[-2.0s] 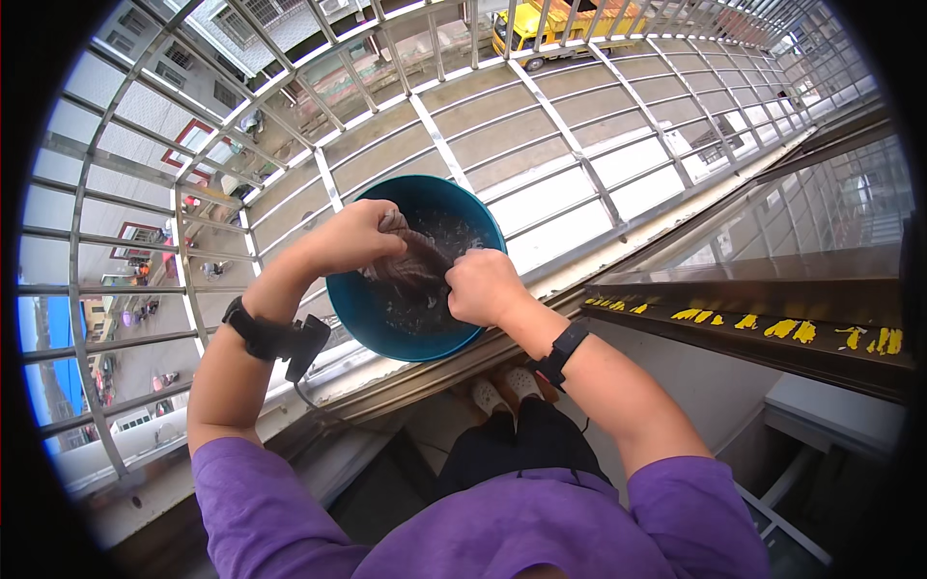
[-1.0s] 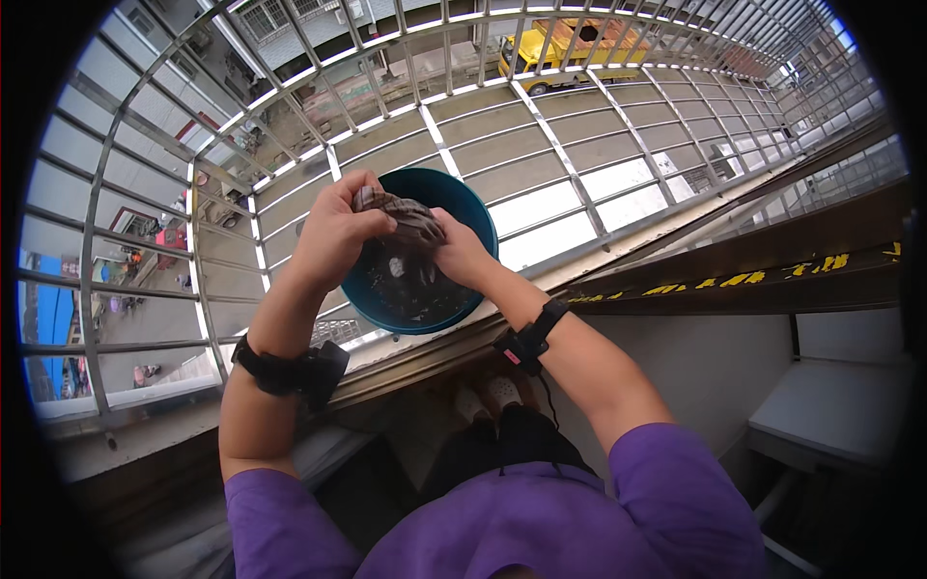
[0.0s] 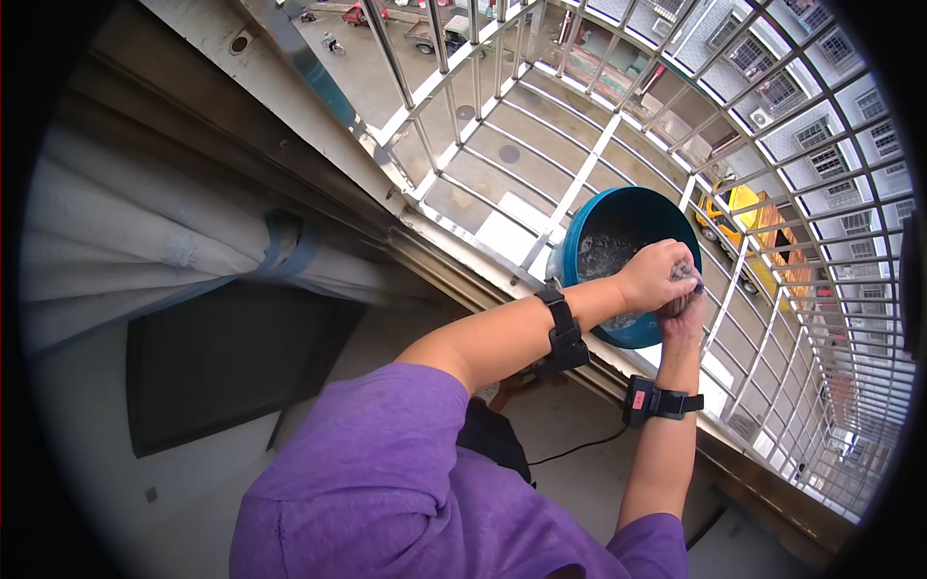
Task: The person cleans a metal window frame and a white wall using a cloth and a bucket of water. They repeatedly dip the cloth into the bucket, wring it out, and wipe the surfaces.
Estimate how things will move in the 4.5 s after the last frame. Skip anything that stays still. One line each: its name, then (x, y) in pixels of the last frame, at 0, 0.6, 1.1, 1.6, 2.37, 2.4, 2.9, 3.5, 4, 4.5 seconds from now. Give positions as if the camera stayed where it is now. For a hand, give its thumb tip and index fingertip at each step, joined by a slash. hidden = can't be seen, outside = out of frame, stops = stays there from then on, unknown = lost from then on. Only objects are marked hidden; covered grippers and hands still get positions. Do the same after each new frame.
gray striped cloth with purple trim: (679, 288) (673, 283) (650, 308) (692, 309) (620, 427) (614, 426) (564, 469) (649, 285) (628, 290) (627, 290)
left hand: (691, 288)/(688, 268) (689, 272)/(687, 279) (677, 300)/(673, 311) (701, 286)/(697, 280) (611, 447)/(614, 400) (607, 449)/(609, 404) (569, 467)/(579, 459) (409, 276)/(398, 256) (412, 251)/(388, 237) (413, 256)/(390, 236)
right hand: (691, 266)/(681, 258) (677, 269)/(685, 278) (647, 298)/(656, 304) (715, 292)/(706, 293) (653, 434)/(634, 443) (652, 435)/(634, 444) (598, 462)/(582, 418) (634, 294)/(655, 266) (620, 305)/(634, 277) unknown

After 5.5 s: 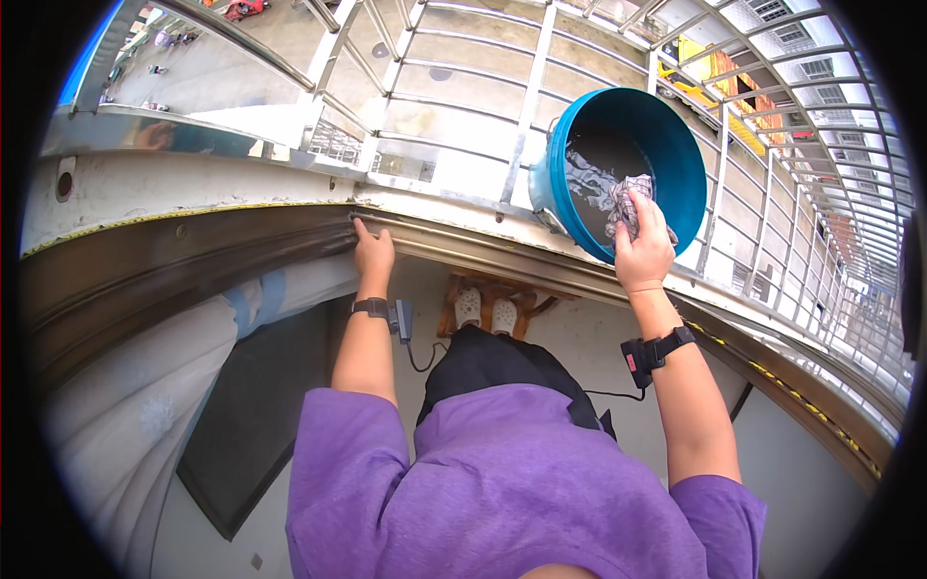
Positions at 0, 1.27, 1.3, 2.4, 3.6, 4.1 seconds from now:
left hand: (381, 231)/(354, 218) (374, 262)/(357, 238) (374, 258)/(356, 233) (381, 227)/(376, 232) (325, 321)/(327, 327) (361, 320)/(366, 317)

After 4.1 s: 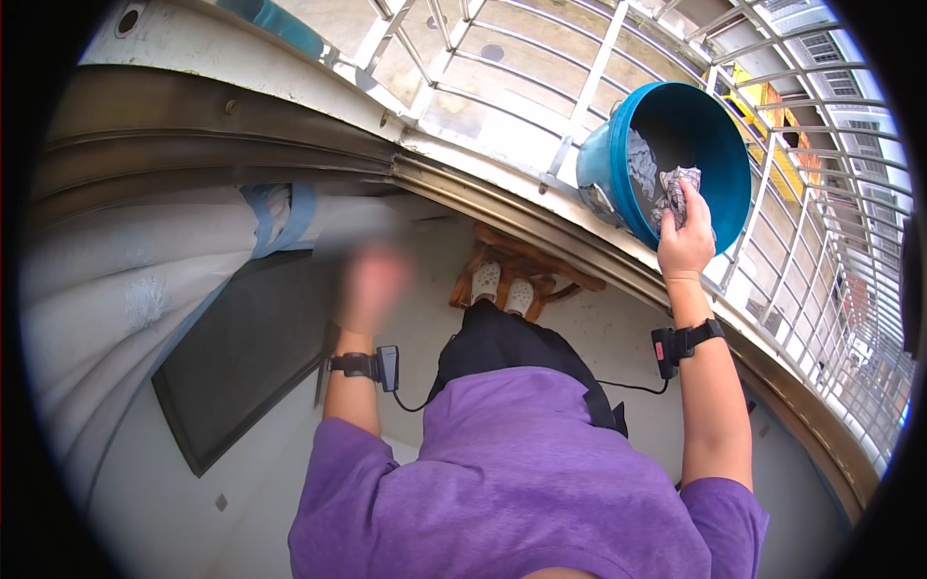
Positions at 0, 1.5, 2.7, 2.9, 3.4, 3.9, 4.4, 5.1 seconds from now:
gray striped cloth with purple trim: (675, 193) (678, 195) (679, 191) (677, 190) (678, 189) (699, 178) (719, 170) (751, 157)
left hand: (384, 263)/(391, 262) (425, 169)/(415, 160) (397, 234)/(392, 216) (448, 193)/(433, 166) (446, 190)/(448, 180) (686, 156)/(686, 145) (612, 170)/(616, 163) (792, 154)/(785, 154)
right hand: (672, 212)/(684, 182) (669, 215)/(682, 185) (671, 210)/(682, 180) (671, 209)/(683, 178) (664, 206)/(682, 176) (716, 188)/(725, 167) (691, 218)/(684, 214) (716, 178)/(725, 163)

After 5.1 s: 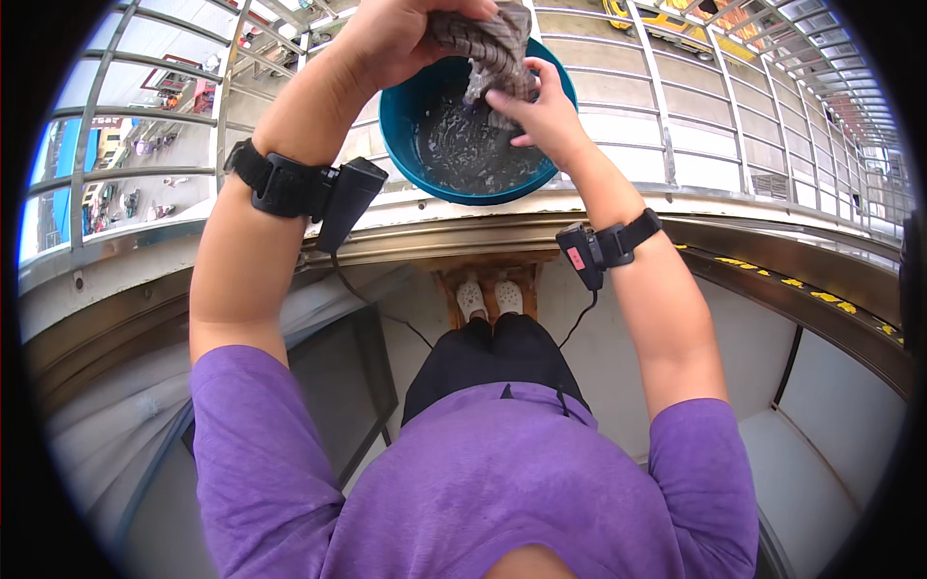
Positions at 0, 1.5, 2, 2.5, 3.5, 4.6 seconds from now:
gray striped cloth with purple trim: (490, 46) (509, 85) (485, 81) (524, 147) (353, 295) (418, 258)
left hand: (476, 5)/(475, 13) (516, 60)/(496, 33) (489, 42)/(503, 49) (548, 113)/(553, 120) (313, 240)/(331, 226) (394, 255)/(392, 259)
right hand: (498, 92)/(514, 68) (544, 45)/(499, 55) (495, 43)/(505, 54) (508, 129)/(518, 125) (510, 262)/(502, 254) (436, 272)/(444, 253)

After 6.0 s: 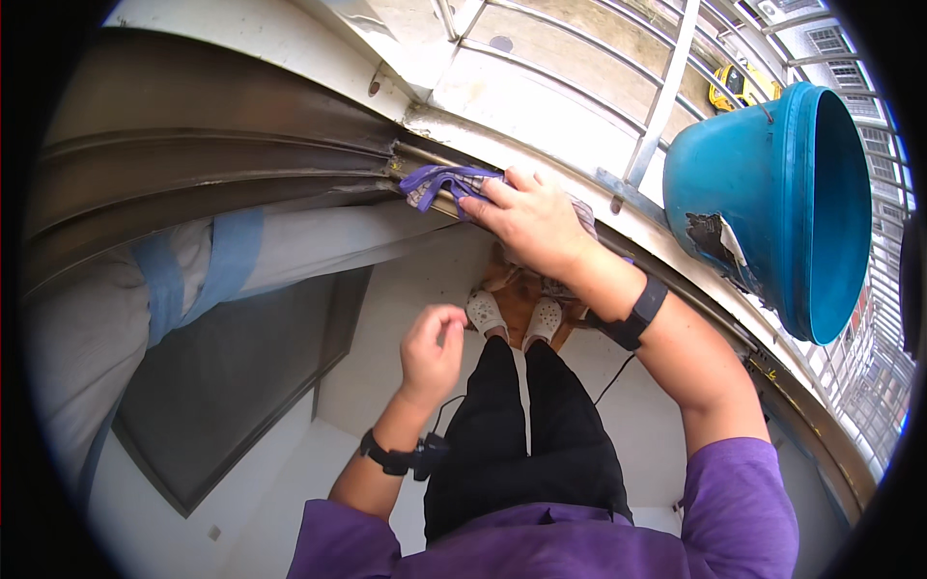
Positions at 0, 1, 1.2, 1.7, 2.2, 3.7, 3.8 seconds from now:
gray striped cloth with purple trim: (485, 200) (481, 222) (498, 238) (488, 233) (494, 231) (480, 203) (481, 208)
left hand: (456, 323)/(459, 318) (470, 400)/(472, 399) (465, 409)/(467, 408) (472, 407)/(474, 405) stops
right hand: (493, 217)/(475, 200) (437, 176)/(444, 170) (461, 188)/(472, 185) (446, 181)/(462, 177) (468, 185)/(460, 175) (506, 166)/(493, 160) (512, 172)/(498, 163)

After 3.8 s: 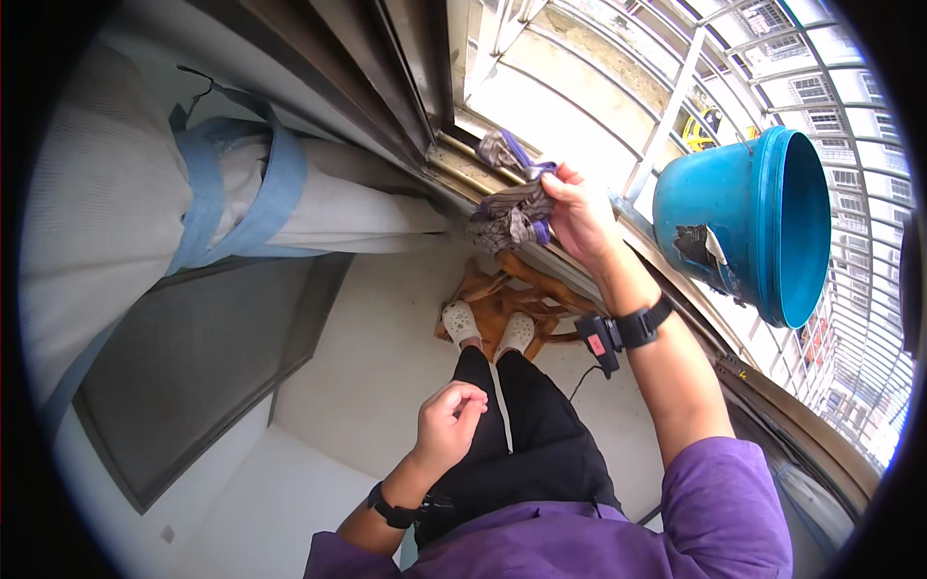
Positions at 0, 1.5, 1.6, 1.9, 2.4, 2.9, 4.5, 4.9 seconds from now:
gray striped cloth with purple trim: (513, 203) (610, 290) (604, 287) (581, 245) (557, 236) (555, 223) (563, 235) (558, 228)
left hand: (477, 399)/(480, 399) (499, 317)/(506, 321) (512, 315)/(526, 324) (536, 272)/(538, 269) (489, 222)/(498, 203) (510, 186)/(470, 162) (508, 230)/(482, 196) (506, 224)/(472, 186)
right hand: (545, 174)/(533, 166) (725, 332)/(720, 314) (731, 342)/(725, 326) (692, 307)/(686, 297) (642, 266)/(641, 263) (640, 260)/(639, 259) (621, 273)/(626, 270) (623, 271)/(627, 269)

